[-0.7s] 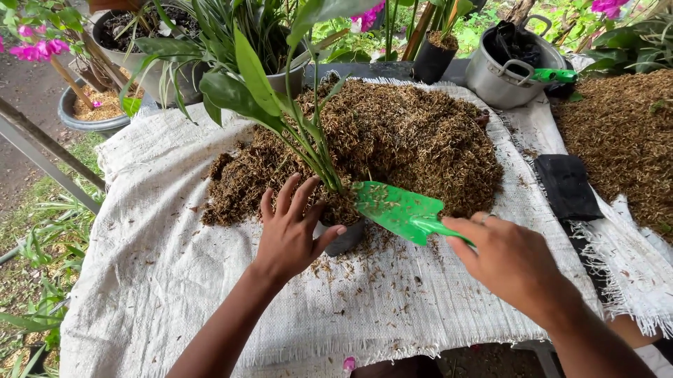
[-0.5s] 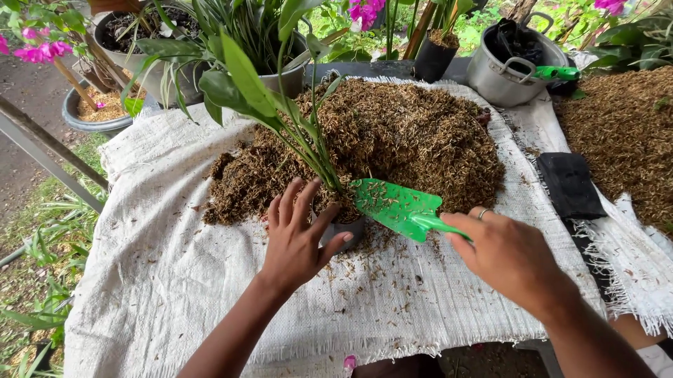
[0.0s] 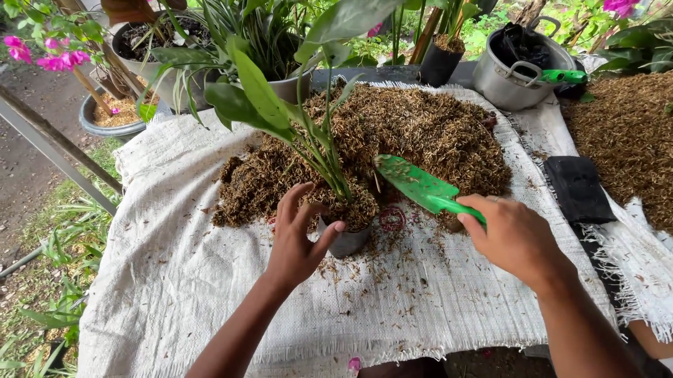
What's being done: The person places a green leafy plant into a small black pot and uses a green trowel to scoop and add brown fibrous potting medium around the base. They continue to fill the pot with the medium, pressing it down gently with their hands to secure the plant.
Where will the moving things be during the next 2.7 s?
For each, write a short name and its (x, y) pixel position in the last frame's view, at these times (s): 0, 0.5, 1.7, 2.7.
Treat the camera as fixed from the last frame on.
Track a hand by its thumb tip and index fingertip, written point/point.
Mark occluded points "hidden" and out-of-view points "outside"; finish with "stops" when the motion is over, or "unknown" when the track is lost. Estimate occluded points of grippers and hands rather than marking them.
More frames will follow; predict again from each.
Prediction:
green trowel: (427, 190) (408, 224) (415, 243) (415, 243)
left hand: (343, 226)/(329, 213) (374, 247)/(342, 198) (330, 211)/(322, 233) (330, 213)/(314, 232)
right hand: (464, 216)/(457, 205) (416, 240)/(418, 222) (367, 199)/(378, 211) (369, 198)/(377, 220)

